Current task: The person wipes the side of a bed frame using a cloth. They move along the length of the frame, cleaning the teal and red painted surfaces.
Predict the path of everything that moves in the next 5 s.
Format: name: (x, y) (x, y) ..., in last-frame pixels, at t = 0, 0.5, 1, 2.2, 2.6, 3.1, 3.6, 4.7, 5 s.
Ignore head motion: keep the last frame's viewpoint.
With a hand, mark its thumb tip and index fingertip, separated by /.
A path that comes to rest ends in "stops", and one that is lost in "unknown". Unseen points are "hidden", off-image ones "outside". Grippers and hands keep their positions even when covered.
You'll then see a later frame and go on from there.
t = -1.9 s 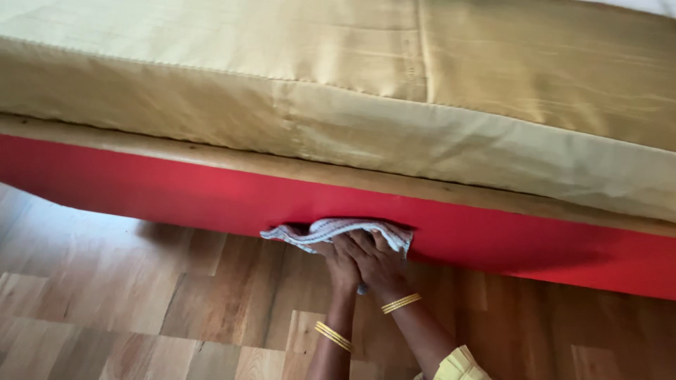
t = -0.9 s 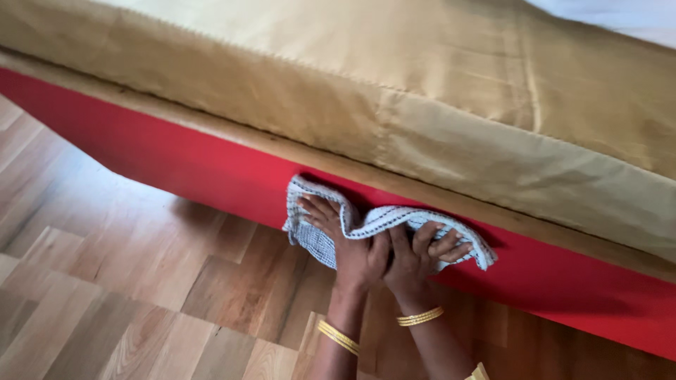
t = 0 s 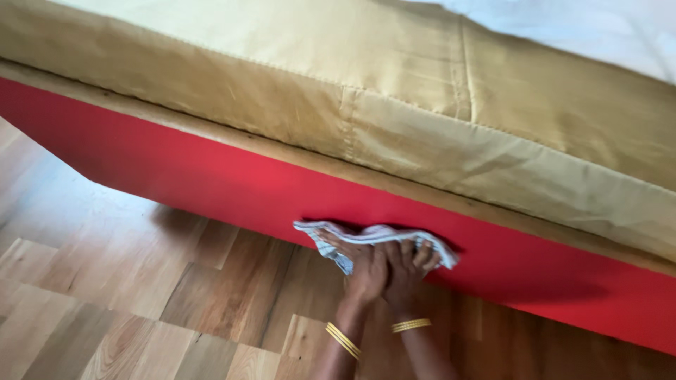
striped blue-white cloth: (375, 236) (379, 225) (322, 211) (391, 218) (352, 225) (377, 234) (363, 213) (376, 224) (330, 208)
left hand: (379, 242)/(350, 226) (405, 239)/(349, 194) (332, 215)/(323, 198) (388, 231)/(374, 197) (354, 227)/(315, 202) (369, 239)/(340, 223) (353, 211)/(332, 194) (371, 226)/(359, 207) (322, 203)/(293, 187)
right hand: (381, 257)/(389, 238) (395, 237)/(417, 215) (336, 230)/(339, 215) (398, 234)/(409, 217) (362, 236)/(360, 217) (387, 247)/(386, 228) (378, 225)/(381, 207) (381, 239)/(406, 217) (339, 225)/(347, 199)

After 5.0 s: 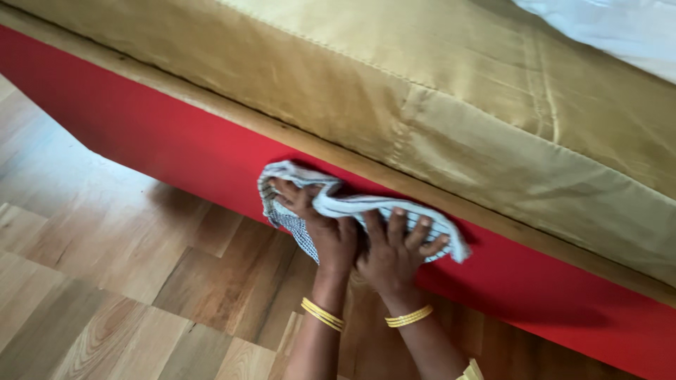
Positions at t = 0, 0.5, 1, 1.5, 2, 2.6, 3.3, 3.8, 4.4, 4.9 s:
striped blue-white cloth: (351, 208) (320, 215) (389, 222) (346, 215) (345, 226) (381, 214) (364, 223) (404, 218) (335, 206) (372, 233)
left hand: (342, 201)/(313, 181) (308, 215)/(274, 198) (396, 226)/(372, 200) (349, 219)/(296, 184) (356, 221)/(297, 209) (381, 214)/(375, 183) (373, 223)/(329, 193) (403, 226)/(397, 188) (337, 207)/(283, 175) (373, 239)/(327, 225)
right hand: (357, 226)/(369, 199) (340, 242)/(331, 220) (390, 245)/(434, 223) (358, 230)/(361, 209) (361, 240)/(362, 223) (375, 233)/(420, 218) (377, 240)/(386, 218) (392, 241)/(434, 218) (352, 225)/(350, 203) (384, 266)/(388, 241)

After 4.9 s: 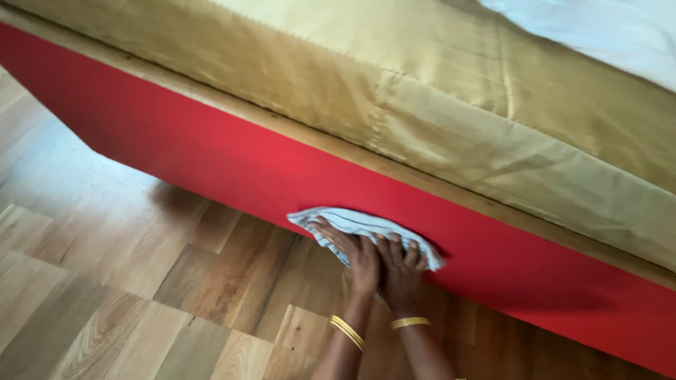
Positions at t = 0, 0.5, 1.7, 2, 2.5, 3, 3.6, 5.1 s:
striped blue-white cloth: (364, 228) (382, 206) (425, 264) (492, 264) (426, 234) (335, 206) (541, 287) (379, 217)
left hand: (364, 232)/(321, 219) (389, 211)/(335, 176) (435, 269)/(398, 235) (497, 290)/(509, 261) (421, 237)/(424, 219) (350, 210)/(327, 193) (532, 308)/(533, 276) (379, 232)/(355, 196)
right hand: (377, 261)/(381, 237) (382, 227)/(412, 208) (427, 271)/(453, 261) (493, 272)/(553, 282) (424, 241)/(447, 226) (357, 243)/(346, 217) (562, 314)/(566, 304) (396, 251)/(403, 220)

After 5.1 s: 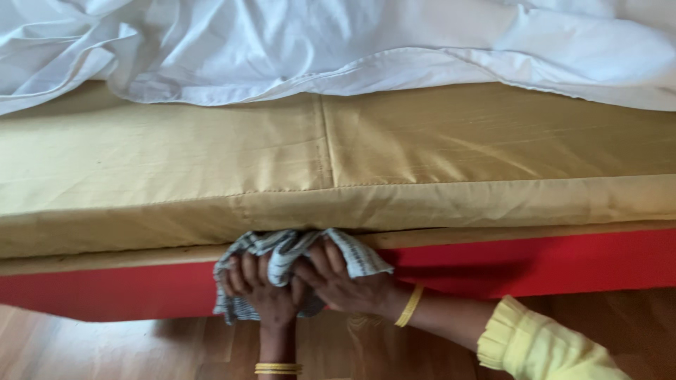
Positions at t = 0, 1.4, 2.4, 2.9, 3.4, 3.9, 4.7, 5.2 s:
striped blue-white cloth: (289, 260) (464, 260) (284, 267) (323, 263) (412, 260) (411, 257) (392, 267) (400, 261)
left hand: (301, 269)/(267, 250) (468, 282)/(456, 252) (284, 277)/(248, 252) (315, 260)/(296, 255) (391, 258)/(372, 249) (407, 259)/(402, 237) (378, 258)/(366, 239) (392, 258)/(384, 241)
right hand: (313, 281)/(298, 256) (463, 278)/(472, 253) (321, 284)/(296, 263) (359, 285)/(340, 262) (448, 276)/(449, 258) (412, 273)/(418, 239) (423, 302)/(427, 267) (410, 263)/(409, 241)

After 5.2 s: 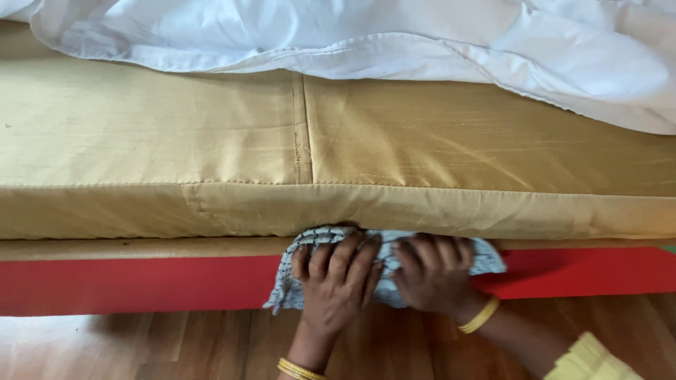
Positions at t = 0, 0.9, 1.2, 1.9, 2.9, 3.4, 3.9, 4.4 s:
striped blue-white cloth: (384, 262) (414, 260) (442, 260) (348, 257) (384, 252) (437, 253) (342, 253) (279, 258)
left hand: (375, 259)/(369, 239) (409, 263)/(399, 245) (441, 258)/(434, 242) (338, 263)/(319, 251) (379, 246)/(366, 236) (430, 255)/(431, 235) (340, 261)/(324, 239) (284, 268)/(259, 252)
right hand: (393, 264)/(395, 241) (432, 277)/(436, 252) (466, 276)/(484, 255) (370, 286)/(367, 259) (404, 260)/(396, 238) (427, 272)/(449, 235) (341, 276)/(347, 242) (308, 282)/(290, 254)

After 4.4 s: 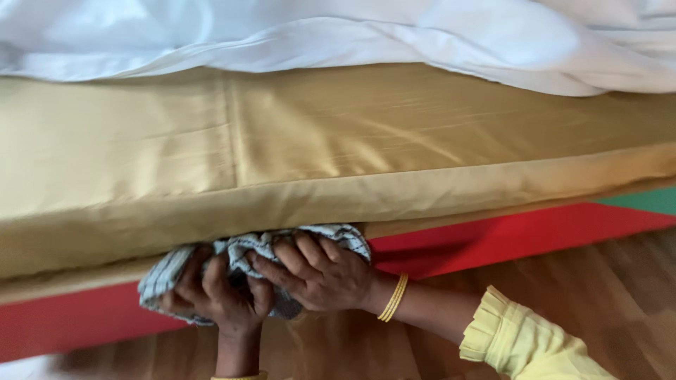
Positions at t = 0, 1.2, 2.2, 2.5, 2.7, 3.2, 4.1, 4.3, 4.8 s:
striped blue-white cloth: (247, 260) (387, 244) (201, 274) (196, 274) (223, 266) (333, 243) (358, 250) (320, 254) (209, 266)
left hand: (254, 269)/(226, 256) (378, 245)/(371, 226) (200, 274)/(176, 256) (193, 280)/(166, 267) (225, 270)/(201, 261) (351, 254)/(342, 236) (346, 246)/(345, 225) (309, 248)/(301, 231) (208, 264)/(176, 250)
right hand: (280, 281)/(256, 254) (390, 255)/(396, 235) (228, 292)/(206, 263) (233, 296)/(200, 268) (256, 287)/(232, 256) (363, 259)/(355, 235) (364, 259)/(367, 228) (330, 267)/(326, 234) (234, 284)/(201, 269)

